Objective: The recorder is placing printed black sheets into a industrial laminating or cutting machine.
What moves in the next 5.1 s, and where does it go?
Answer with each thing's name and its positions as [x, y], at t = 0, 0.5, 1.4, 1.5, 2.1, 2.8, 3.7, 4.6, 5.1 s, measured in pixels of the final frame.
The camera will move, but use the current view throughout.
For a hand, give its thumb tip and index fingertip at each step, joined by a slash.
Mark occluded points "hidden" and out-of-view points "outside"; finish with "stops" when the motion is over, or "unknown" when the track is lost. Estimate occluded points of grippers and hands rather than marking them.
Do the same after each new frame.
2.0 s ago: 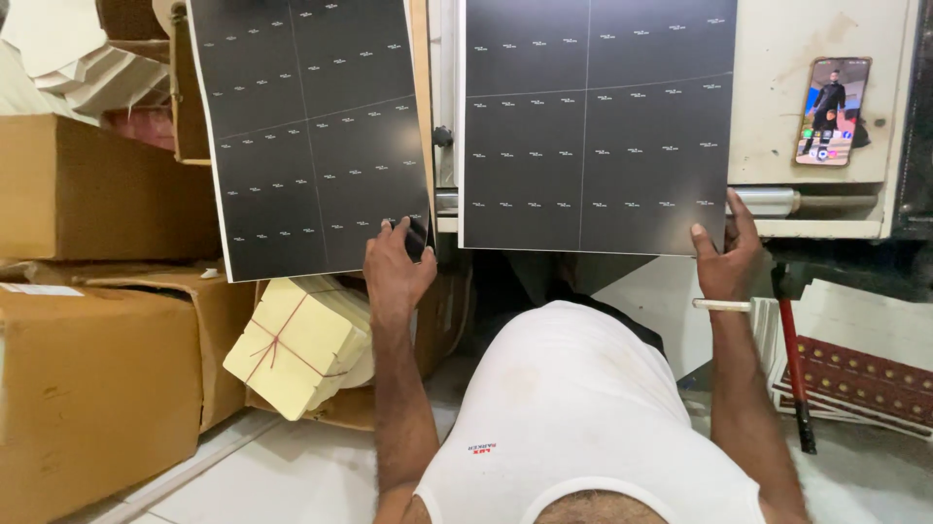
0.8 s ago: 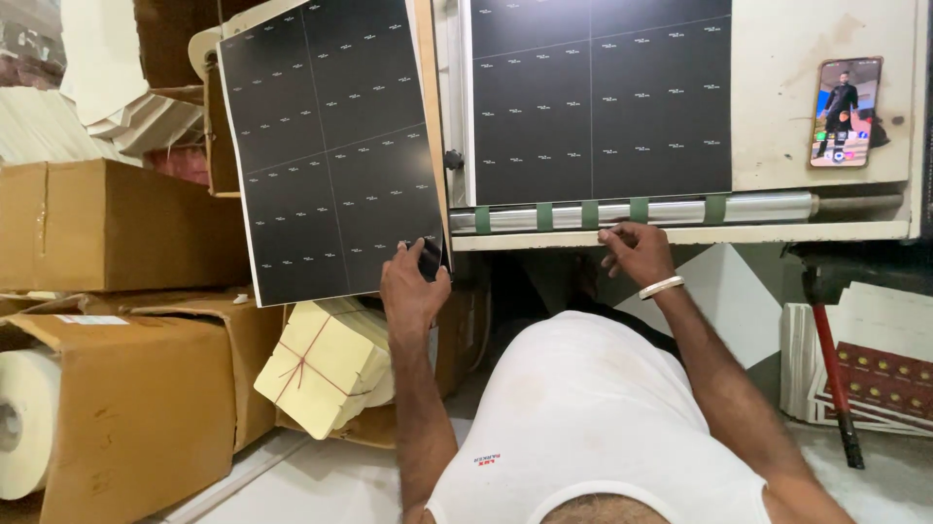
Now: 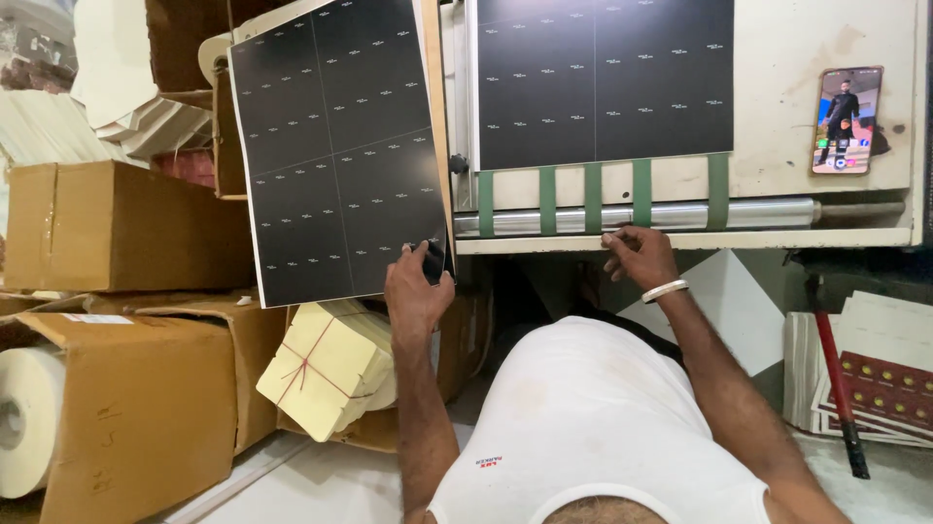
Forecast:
black printed sheet: [338, 150] [325, 156] [499, 162] [553, 124] [586, 131] [584, 135] [575, 148] [552, 126] [552, 82]
left hand: [445, 274]/[422, 242] [426, 272]/[413, 246] [460, 260]/[443, 245] [448, 260]/[411, 238] [432, 270]/[417, 249] [443, 279]/[417, 245] stops
right hand: [605, 237]/[604, 245] [600, 239]/[602, 240] [672, 222]/[678, 191] [706, 230]/[720, 192] [713, 246]/[740, 219] [709, 261]/[740, 228] [716, 260]/[740, 227] [601, 259]/[607, 260] [599, 245]/[604, 260]

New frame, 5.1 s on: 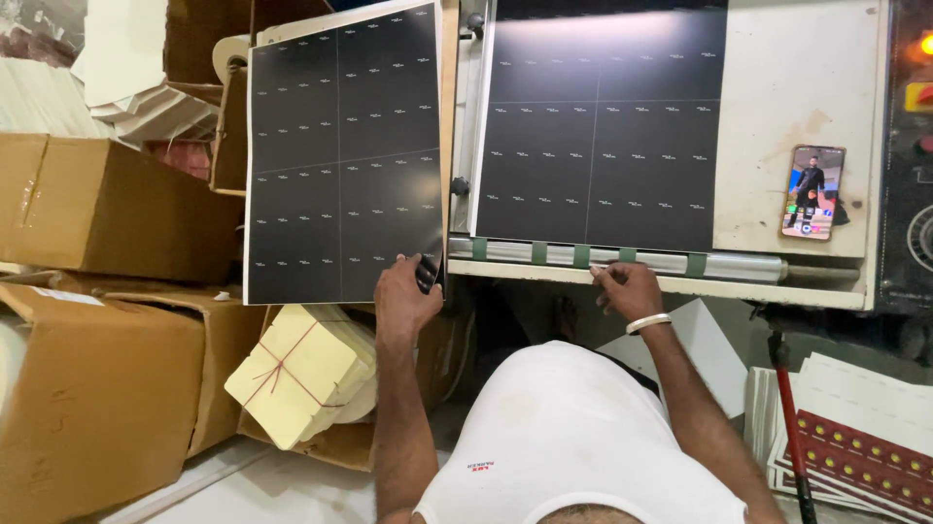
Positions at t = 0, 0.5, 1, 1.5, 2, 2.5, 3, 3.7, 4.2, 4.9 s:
black printed sheet: [344, 157] [344, 157] [344, 157] [344, 157] [323, 161] [450, 185] [595, 164] [596, 160] [596, 176] [588, 164]
left hand: [436, 286]/[415, 254] [436, 285]/[416, 254] [438, 286]/[418, 255] [433, 287]/[418, 253] [363, 249]/[360, 243] [527, 296]/[521, 283] [455, 273]/[421, 246] [443, 280]/[421, 249] stops
right hand: [593, 269]/[596, 284] [594, 268]/[596, 282] [595, 268]/[597, 282] [597, 267]/[599, 282] [596, 268]/[595, 274] [605, 255]/[609, 229] [698, 289]/[724, 256] [697, 280]/[733, 253] [695, 311]/[722, 284] [700, 274]/[725, 247]

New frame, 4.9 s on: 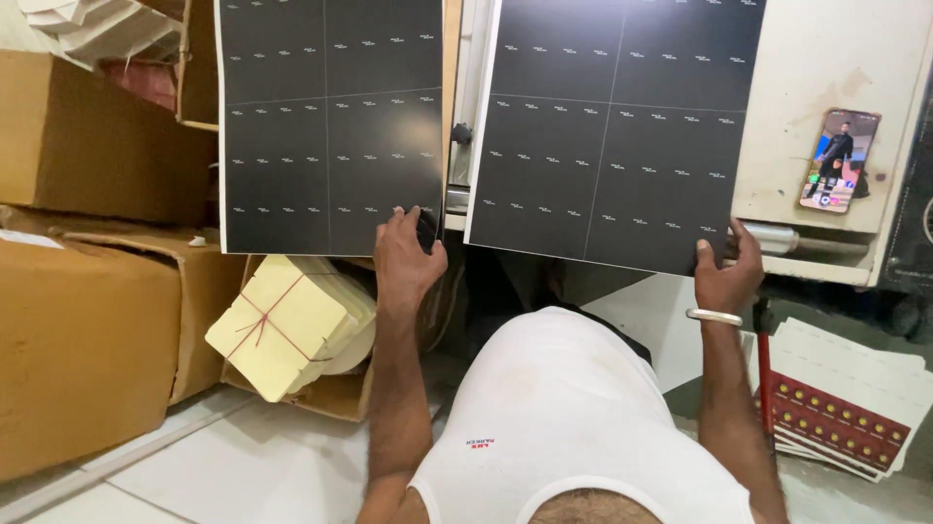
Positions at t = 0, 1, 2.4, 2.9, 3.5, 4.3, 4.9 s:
black printed sheet: [329, 116] [329, 116] [329, 116] [329, 116] [329, 116] [311, 193] [430, 171]
left hand: [435, 243]/[412, 208] [434, 241]/[410, 205] [441, 241]/[424, 220] [453, 241]/[426, 205] [421, 243]/[402, 211] [399, 245]/[390, 223] [533, 258]/[526, 239]
right hand: [702, 244]/[730, 217] [602, 229]/[600, 241] [602, 223]/[602, 241] [613, 219]/[612, 239] [587, 237]/[583, 246] [586, 236]/[582, 241] [581, 209]/[593, 183]

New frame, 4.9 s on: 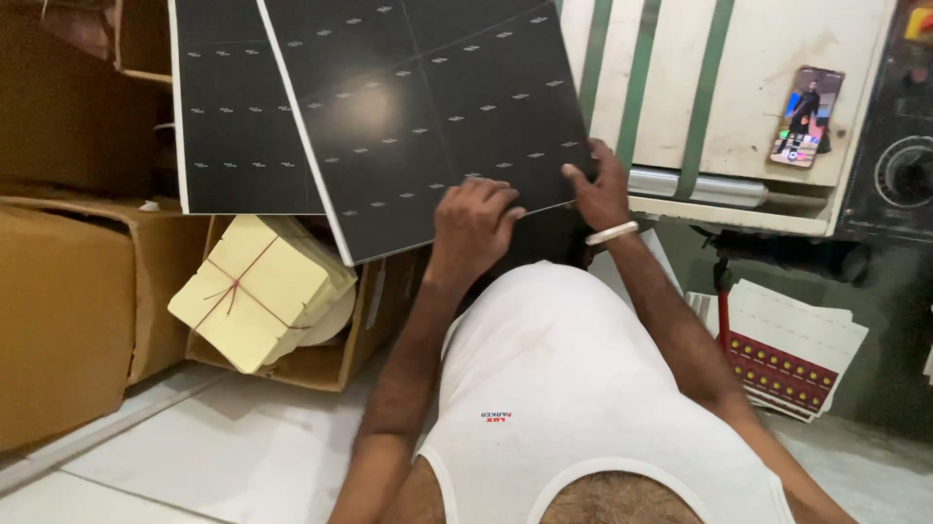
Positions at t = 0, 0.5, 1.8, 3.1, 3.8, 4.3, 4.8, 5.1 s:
black printed sheet: [426, 105] [585, 86] [643, 16] [643, 16] [643, 16] [643, 16] [643, 16] hidden
black printed sheet: [233, 116] [233, 116] [233, 116] [233, 116] [233, 116] outside [531, 76] [614, 73]
left hand: [522, 216]/[514, 196] [429, 197]/[390, 162] [424, 200]/[401, 166] [434, 206]/[414, 169] [432, 204]/[415, 169] [367, 133]/[364, 127] [521, 188]/[511, 165] [442, 187]/[400, 154]
right hand: [566, 168]/[578, 141] [666, 217]/[698, 185] [593, 186]/[592, 192] [584, 184]/[580, 196] [582, 184]/[579, 196] [578, 182]/[574, 186] [626, 184]/[645, 149] [678, 203]/[711, 172]

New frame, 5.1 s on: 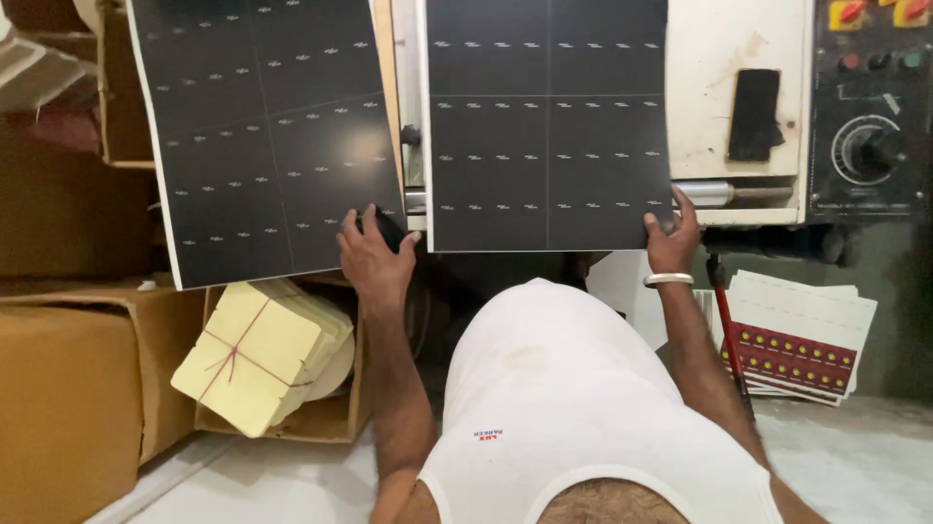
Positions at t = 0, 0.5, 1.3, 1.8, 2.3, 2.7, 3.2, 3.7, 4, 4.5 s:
black printed sheet: [548, 114] [554, 114] [551, 130] [569, 94] stops
black printed sheet: [268, 128] [268, 128] [268, 128] [268, 128] [268, 128] [268, 128] [268, 128] [314, 124] [287, 155] [483, 138]
left hand: [411, 233]/[367, 209] [391, 223]/[375, 206] [405, 236]/[378, 205] [393, 234]/[367, 205] [381, 233]/[358, 203] [378, 233]/[354, 204] [383, 236]/[355, 203] [366, 225]/[360, 206] [401, 203]/[395, 202] [427, 230]/[406, 207]
right hand: [645, 217]/[671, 184] [652, 220]/[677, 189] [652, 246]/[678, 212] [749, 171]/[780, 151] [857, 170]/[905, 137] [850, 170]/[901, 139] [849, 169]/[900, 139] [662, 170]/[692, 141] [514, 200]/[509, 185] [637, 203]/[654, 164]

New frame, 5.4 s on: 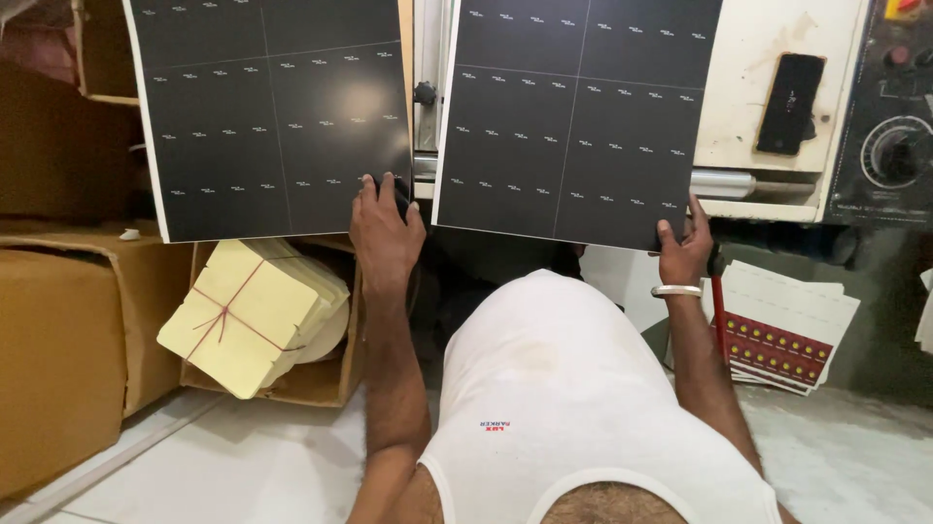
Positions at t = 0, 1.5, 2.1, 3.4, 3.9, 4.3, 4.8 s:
black printed sheet: [576, 109] [576, 88] [578, 58] hidden hidden hidden hidden
black printed sheet: [273, 111] [273, 111] [273, 111] [546, 86] [584, 82] [578, 73] [579, 91]
right hand: [659, 223]/[687, 191] [653, 166]/[669, 141] [548, 207]/[545, 212] [672, 199]/[689, 162] [667, 210]/[700, 180] [670, 207]/[696, 180] [669, 222]/[695, 191]

